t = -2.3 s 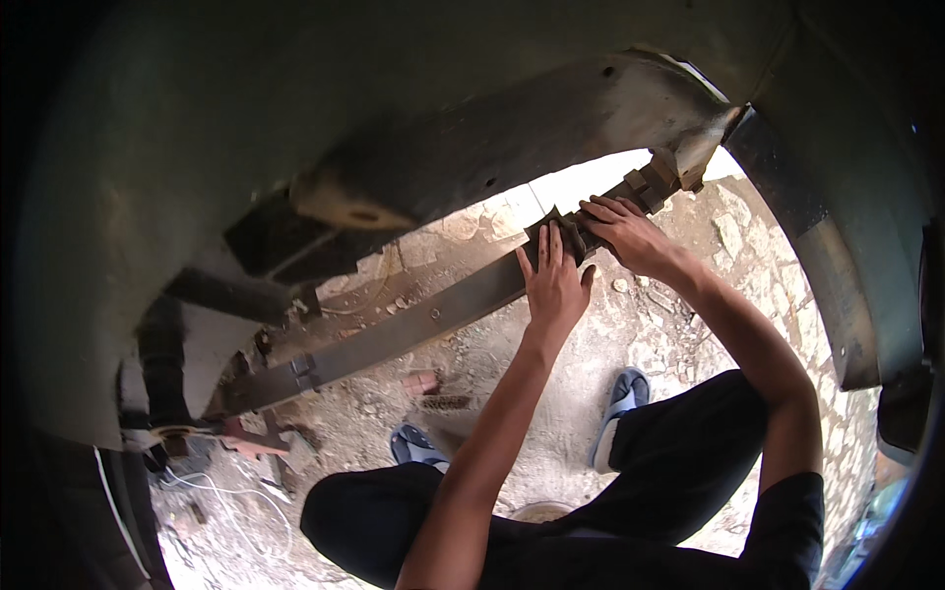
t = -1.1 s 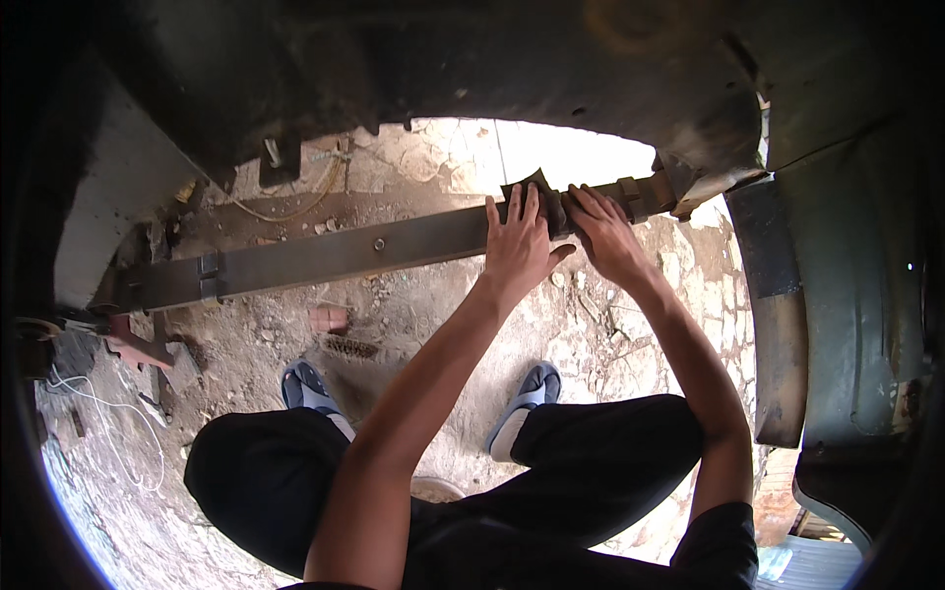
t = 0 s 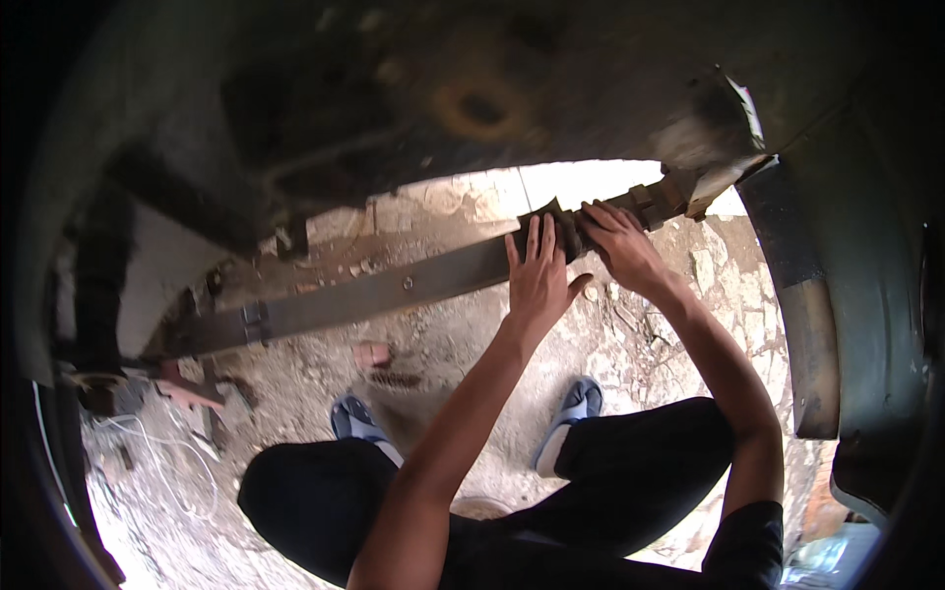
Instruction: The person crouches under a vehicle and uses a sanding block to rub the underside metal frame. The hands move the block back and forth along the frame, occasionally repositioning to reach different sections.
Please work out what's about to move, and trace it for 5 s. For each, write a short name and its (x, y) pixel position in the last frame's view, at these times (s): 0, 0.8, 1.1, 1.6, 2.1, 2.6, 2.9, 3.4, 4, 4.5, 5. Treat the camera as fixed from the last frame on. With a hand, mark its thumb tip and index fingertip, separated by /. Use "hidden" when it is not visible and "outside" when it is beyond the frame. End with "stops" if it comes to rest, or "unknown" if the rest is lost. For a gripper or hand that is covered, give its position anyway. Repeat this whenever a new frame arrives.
left hand: (587, 277)/(556, 234) (586, 270)/(552, 233) (587, 279)/(557, 239) (588, 274)/(552, 241) (585, 273)/(550, 239) (569, 273)/(548, 227) (568, 272)/(550, 236) (573, 271)/(550, 241) (580, 288)/(557, 250) (586, 292)/(563, 261) (570, 256)/(549, 246)
right hand: (606, 242)/(583, 220) (593, 248)/(581, 219) (599, 250)/(586, 214) (596, 249)/(581, 214) (596, 244)/(578, 212) (591, 247)/(575, 219) (590, 249)/(577, 214) (592, 251)/(575, 216) (589, 254)/(575, 208) (591, 262)/(577, 206) (573, 244)/(561, 206)

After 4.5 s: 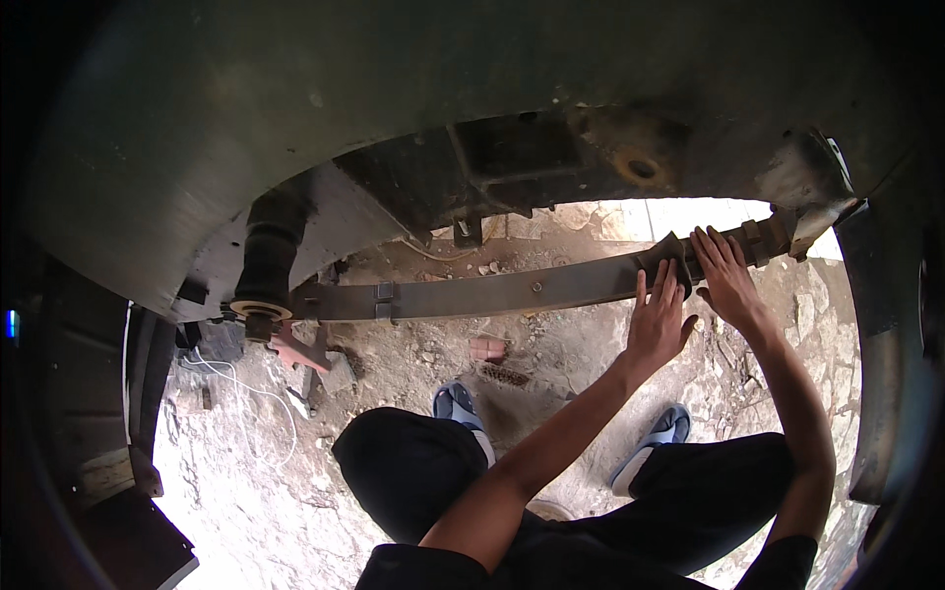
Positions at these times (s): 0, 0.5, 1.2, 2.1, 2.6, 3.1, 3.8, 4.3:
dark sandpaper piece: (666, 261) (660, 250) (663, 253) (656, 231) (659, 228) (660, 231) (660, 251) (651, 259)
left hand: (695, 316)/(678, 284) (685, 279)/(668, 268) (690, 307)/(675, 281) (690, 298)/(670, 247) (686, 256)/(666, 245) (671, 257)/(667, 236) (679, 286)/(673, 273) (681, 304)/(664, 272)
right hand: (703, 289)/(696, 233) (689, 269)/(681, 231) (702, 273)/(692, 234) (697, 274)/(690, 236) (700, 280)/(690, 235) (697, 284)/(689, 234) (699, 280)/(689, 235) (692, 275)/(682, 229)

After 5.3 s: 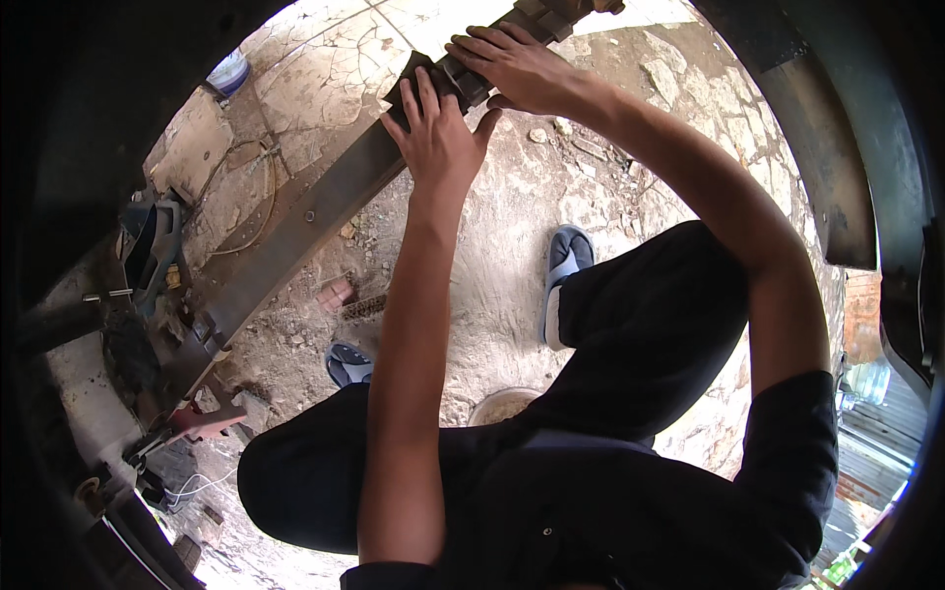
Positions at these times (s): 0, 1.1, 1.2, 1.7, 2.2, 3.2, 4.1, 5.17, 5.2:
dark sandpaper piece: (418, 84) (444, 105) (453, 108) (442, 104) (429, 92) (455, 53) (499, 50) stops
left hand: (498, 112)/(445, 99) (517, 136)/(458, 113) (524, 139)/(466, 120) (512, 136)/(458, 108) (503, 126)/(452, 94) (447, 78)/(425, 60) (300, 186)/(282, 184) (257, 207)/(245, 194) (256, 206)/(244, 194)
right hand: (495, 101)/(451, 47) (494, 99)/(451, 47) (495, 98)/(453, 46) (495, 100)/(453, 48) (498, 105)/(460, 50) (525, 39)/(491, 28) (517, 125)/(487, 66) (528, 130)/(502, 75) (527, 128)/(501, 74)

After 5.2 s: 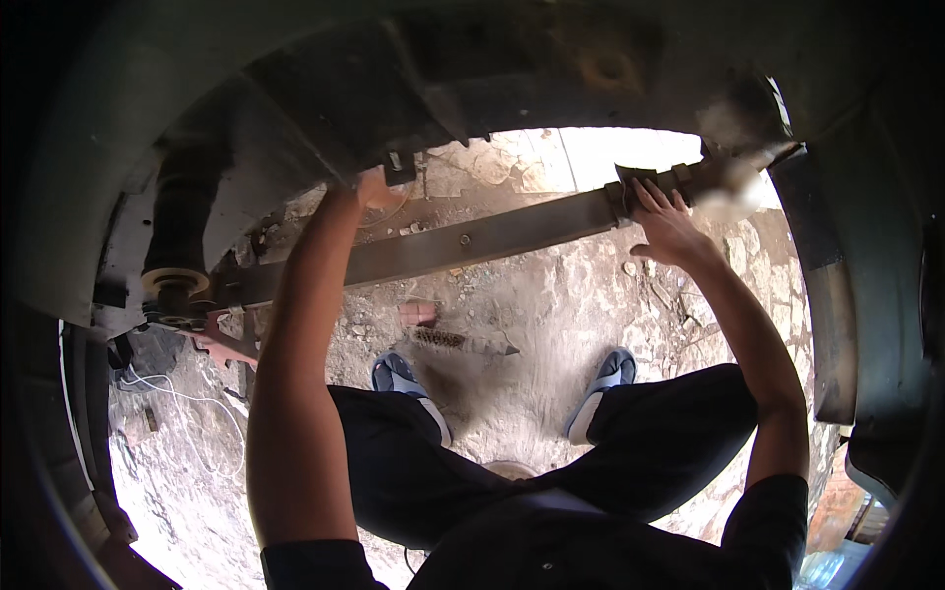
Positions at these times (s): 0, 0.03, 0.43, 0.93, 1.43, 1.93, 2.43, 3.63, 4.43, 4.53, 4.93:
dark sandpaper piece: (641, 189) (640, 188) (636, 182) (643, 190) (628, 174) (626, 176) (627, 169) (628, 172) (629, 181) (628, 180) (634, 198)
left hand: (392, 201)/(384, 184) (391, 200)/(383, 183) (370, 193)/(361, 176) (376, 188)/(369, 174) (384, 194)/(376, 175) (400, 198)/(392, 180) (452, 219)/(444, 202) (454, 241)/(439, 211) stops
right hand: (635, 256)/(633, 207) (634, 255)/(633, 206) (628, 251)/(631, 202) (638, 268)/(636, 210) (627, 239)/(627, 193) (635, 237)/(625, 183) (629, 234)/(625, 185) (628, 232)/(629, 186) (625, 227)/(625, 179) (626, 226)/(625, 176) (633, 239)/(629, 197)

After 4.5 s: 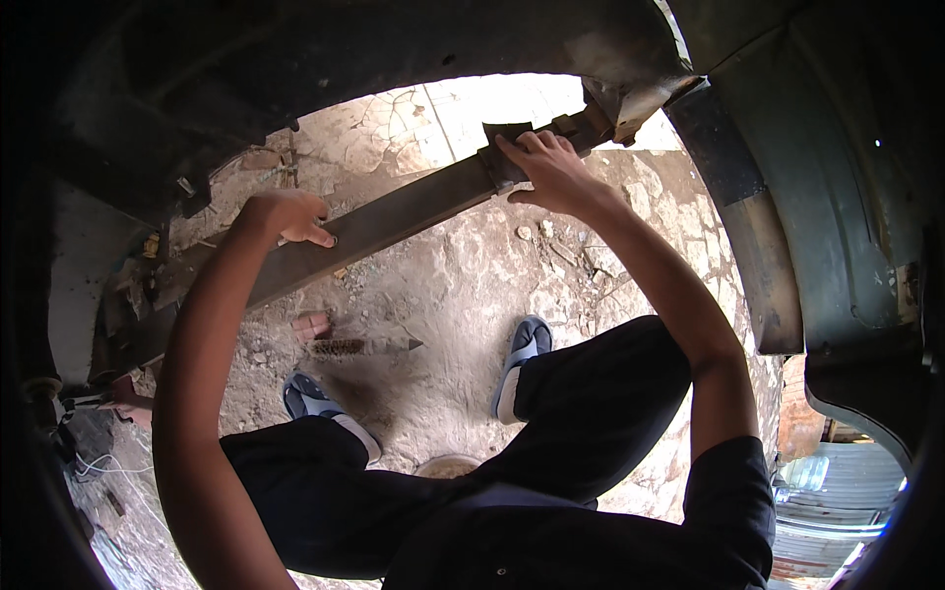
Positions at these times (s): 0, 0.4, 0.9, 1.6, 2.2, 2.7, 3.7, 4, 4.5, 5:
dark sandpaper piece: (509, 146) (518, 164) (518, 167) (526, 161) (527, 188) (528, 178) (511, 148) (506, 139) (504, 143) (507, 148)
left hand: (328, 246)/(318, 218) (329, 246)/(318, 219) (327, 244)/(317, 218) (356, 220)/(352, 184) (350, 213)/(327, 193) (293, 176)/(282, 160) (279, 184)/(268, 170) (275, 189)/(261, 175) (284, 188)/(271, 172) (290, 188)/(277, 171)
right hand: (513, 195)/(505, 143) (522, 207)/(512, 163) (517, 210)/(506, 153) (531, 215)/(515, 161) (528, 234)/(518, 183) (529, 226)/(517, 166) unknown

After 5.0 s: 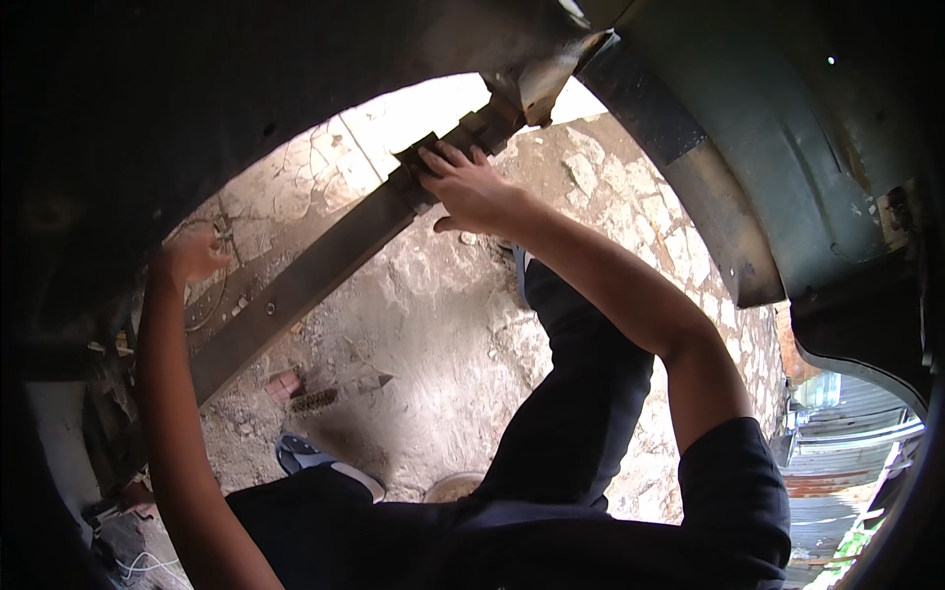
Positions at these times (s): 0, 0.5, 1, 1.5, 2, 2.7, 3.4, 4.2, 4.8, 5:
left hand: (223, 261)/(209, 246) (247, 258)/(235, 242) (239, 264)/(227, 251) (239, 264)/(228, 251) (235, 266)/(222, 255) (234, 264)/(221, 255) (233, 259)/(222, 245) (240, 256)/(229, 243) (242, 264)/(230, 249) (244, 264)/(233, 245)
right hand: (439, 228)/(419, 174) (431, 224)/(418, 170) (428, 232)/(424, 184) (429, 228)/(424, 176) (418, 230)/(412, 169) (407, 219)/(397, 142) (416, 212)/(417, 146) (422, 228)/(406, 151) stops

